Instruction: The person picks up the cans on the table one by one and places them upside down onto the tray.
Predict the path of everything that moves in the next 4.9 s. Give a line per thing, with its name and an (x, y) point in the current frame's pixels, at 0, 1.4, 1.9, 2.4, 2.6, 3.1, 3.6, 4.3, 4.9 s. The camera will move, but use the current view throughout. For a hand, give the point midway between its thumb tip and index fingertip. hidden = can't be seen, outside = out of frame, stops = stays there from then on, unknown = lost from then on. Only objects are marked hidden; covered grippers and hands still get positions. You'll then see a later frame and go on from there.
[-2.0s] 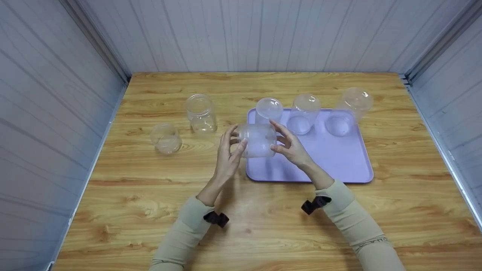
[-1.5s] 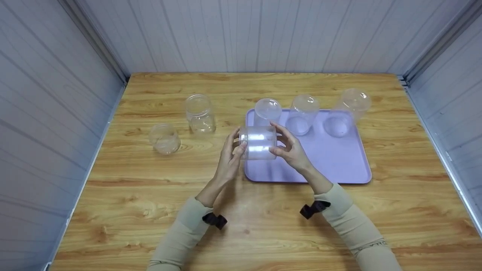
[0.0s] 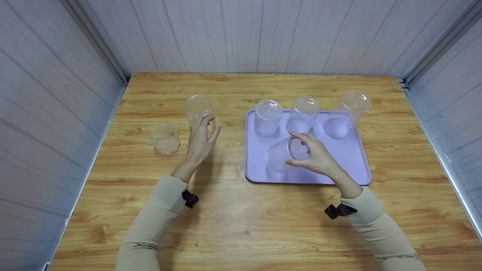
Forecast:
clear round plastic jar: (288, 154) (330, 158) (343, 159) (347, 158) stops
clear square jar with label: (200, 115) (200, 115) (200, 115) (200, 115) (200, 115) (201, 115) (201, 114) (202, 117) (213, 118)
left hand: (215, 120) (200, 100) (202, 100) (200, 100) (200, 99) (199, 100) (199, 101) (199, 103) (207, 106)
right hand: (284, 145) (326, 150) (339, 149) (342, 148) (343, 148) (343, 149) (342, 150) (344, 146) (338, 139)

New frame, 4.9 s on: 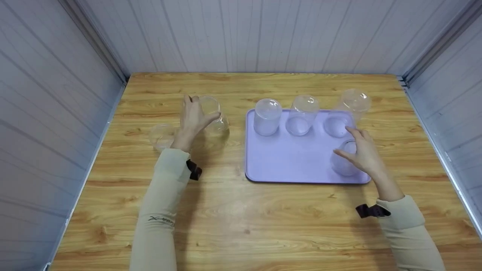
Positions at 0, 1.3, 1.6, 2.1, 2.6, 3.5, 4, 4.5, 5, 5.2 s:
clear square jar with label: (212, 117) (230, 130) (240, 134) (256, 141) (267, 147) (272, 151) (277, 150) (288, 151) (295, 154) (299, 156)
left hand: (207, 106) (218, 122) (222, 126) (234, 134) (243, 140) (249, 144) (246, 142) (233, 141) (215, 137) (208, 134)
right hand: (338, 138) (309, 139) (303, 141) (293, 143) (287, 146) (287, 146) (291, 143) (296, 144) (298, 146) (299, 147)

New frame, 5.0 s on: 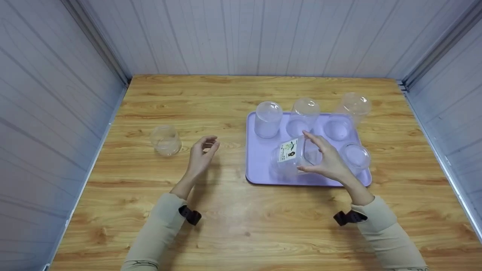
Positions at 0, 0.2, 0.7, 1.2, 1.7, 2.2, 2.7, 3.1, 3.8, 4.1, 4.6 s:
clear square jar with label: (296, 157) (299, 158) (305, 157) (308, 155) stops
short clear plastic jar: (166, 141) (166, 141) (166, 141) (166, 141) (166, 141) (168, 140) (168, 140) (173, 140) (191, 143) (202, 145) (226, 146)
left hand: (216, 139) (209, 136) (192, 129) (179, 125) (172, 126) (171, 126) (169, 129) (173, 127) (191, 130) (199, 132) (219, 135)
right hand: (298, 149) (299, 149) (303, 149) (302, 147) (301, 146) (300, 147) (299, 147) (298, 146) (293, 137) (293, 133) (284, 139)

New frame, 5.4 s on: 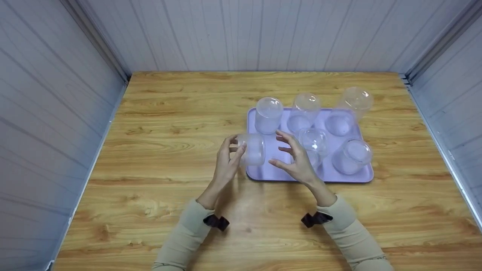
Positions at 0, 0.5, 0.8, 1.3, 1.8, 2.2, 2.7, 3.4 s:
short clear plastic jar: (251, 149) (259, 155) (262, 156) (263, 155) (267, 153) (269, 154) stops
left hand: (239, 139) (248, 144) (250, 145) (251, 144) (241, 142) (234, 140) (231, 135) (224, 124)
right hand: (271, 144) (267, 151) (267, 149) (267, 148) (265, 146) (260, 147) (257, 146) (256, 145)

